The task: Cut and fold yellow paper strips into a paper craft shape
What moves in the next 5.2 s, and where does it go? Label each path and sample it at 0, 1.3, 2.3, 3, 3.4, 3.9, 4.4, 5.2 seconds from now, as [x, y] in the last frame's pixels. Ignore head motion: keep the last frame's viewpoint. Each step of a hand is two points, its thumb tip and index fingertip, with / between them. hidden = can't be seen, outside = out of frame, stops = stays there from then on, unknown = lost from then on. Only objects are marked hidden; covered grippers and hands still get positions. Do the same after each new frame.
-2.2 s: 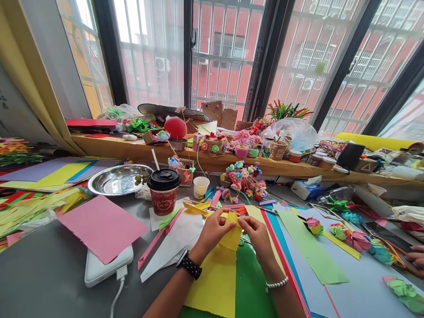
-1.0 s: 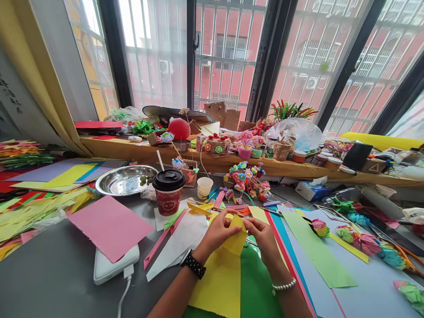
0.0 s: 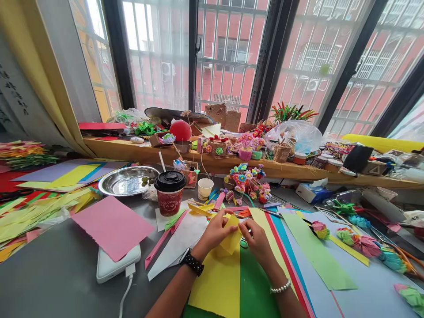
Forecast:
small yellow paper piece: [231, 233] [232, 207] [240, 212] [240, 210] [240, 210] [243, 211] [246, 215] [242, 211]
left hand: [237, 227]/[234, 216] [235, 216]/[235, 217] [241, 222]/[237, 223] [242, 229]/[238, 218] [245, 228]/[235, 217] [243, 231]/[233, 219] [247, 234]/[236, 222] [244, 230]/[235, 218]
right hand: [239, 224]/[241, 235] [244, 220]/[239, 225] [243, 224]/[241, 226] [242, 223]/[245, 219] [242, 223]/[241, 228] [244, 221]/[243, 231] [241, 225]/[237, 222] [243, 222]/[241, 229]

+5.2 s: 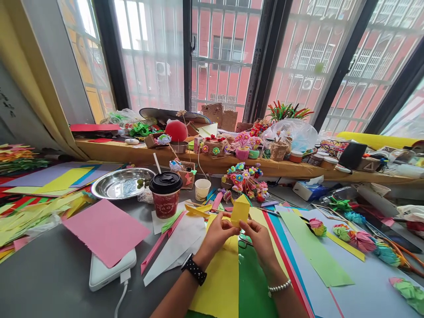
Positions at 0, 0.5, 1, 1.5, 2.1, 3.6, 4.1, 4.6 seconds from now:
small yellow paper piece: [240, 210] [234, 212] [230, 212] [232, 226] stops
left hand: [242, 230]/[233, 218] [241, 229]/[232, 218] [240, 225]/[232, 213] [229, 218]/[227, 218] [230, 219]/[229, 220] [231, 223]/[231, 226] [232, 221]/[230, 227] [234, 226]/[235, 226]
right hand: [241, 222]/[239, 229] [241, 221]/[240, 229] [242, 220]/[240, 225] [241, 223]/[240, 224] [244, 222]/[241, 222] [243, 223]/[239, 220] [242, 224]/[237, 222] [240, 223]/[236, 224]

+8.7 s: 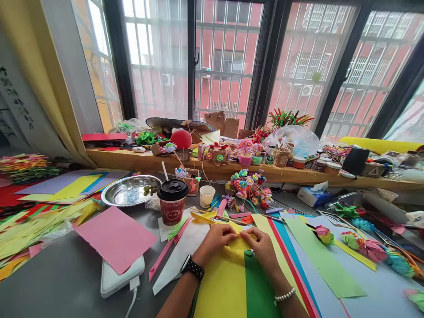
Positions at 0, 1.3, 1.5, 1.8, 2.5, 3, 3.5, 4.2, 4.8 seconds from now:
small yellow paper piece: [238, 238] [234, 224] [234, 225] [236, 226] [237, 229] [236, 231] [239, 231] [238, 235] [238, 235]
left hand: [237, 236]/[237, 240] [236, 226]/[236, 225] [238, 227]/[237, 226] [240, 229]/[238, 226] [235, 229]/[235, 226] [237, 227]/[238, 231] [239, 232]/[238, 229] [240, 233]/[240, 236] [236, 230]/[236, 231]
right hand: [241, 232]/[241, 238] [244, 229]/[241, 234] [245, 228]/[242, 232] [244, 230]/[242, 232] [246, 230]/[241, 227] [245, 232]/[240, 230] [244, 231]/[240, 233] [242, 234]/[239, 236] [244, 230]/[243, 235]

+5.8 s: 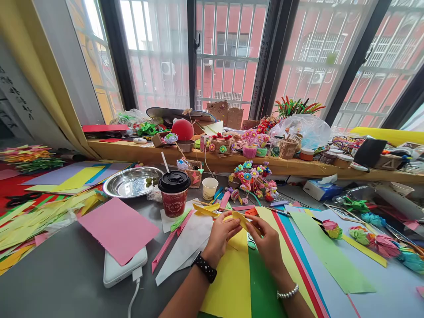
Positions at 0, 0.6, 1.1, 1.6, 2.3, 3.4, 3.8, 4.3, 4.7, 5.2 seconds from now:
left hand: [240, 220]/[233, 213] [242, 219]/[233, 213] [239, 216]/[231, 212] [239, 214]/[236, 214] [241, 215]/[240, 217] [244, 219]/[243, 225] [244, 220]/[239, 229] [245, 217]/[241, 229] [238, 211]/[236, 220] [239, 212]/[238, 221]
right hand: [248, 224]/[245, 219] [246, 225]/[243, 225] [246, 228]/[239, 222] [245, 229]/[238, 221] [247, 230]/[238, 220] [245, 227]/[243, 230] stops

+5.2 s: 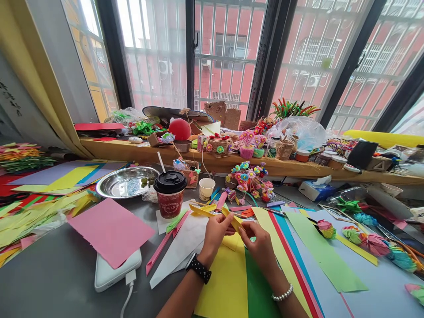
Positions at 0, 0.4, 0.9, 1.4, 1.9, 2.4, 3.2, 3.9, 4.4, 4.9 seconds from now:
small yellow paper piece: [234, 222] [235, 220] [240, 223] [239, 223] [239, 229] [238, 227] [237, 232] [238, 227] [234, 227] [223, 221]
left hand: [236, 212]/[234, 221] [240, 218]/[237, 223] [238, 216]/[237, 217] [237, 223]/[235, 220] [239, 230]/[239, 229] [240, 228]/[240, 229] [237, 235]/[237, 236] [237, 226]/[236, 227] [236, 219]/[231, 221] [226, 210]/[229, 211]
right hand: [240, 227]/[239, 228] [240, 227]/[238, 234] [248, 222]/[244, 224] [247, 226]/[243, 222] [244, 229]/[241, 227] [243, 228]/[240, 226] [238, 233]/[238, 230] [242, 227]/[241, 227] [237, 231]/[238, 231] [284, 237]/[285, 238]

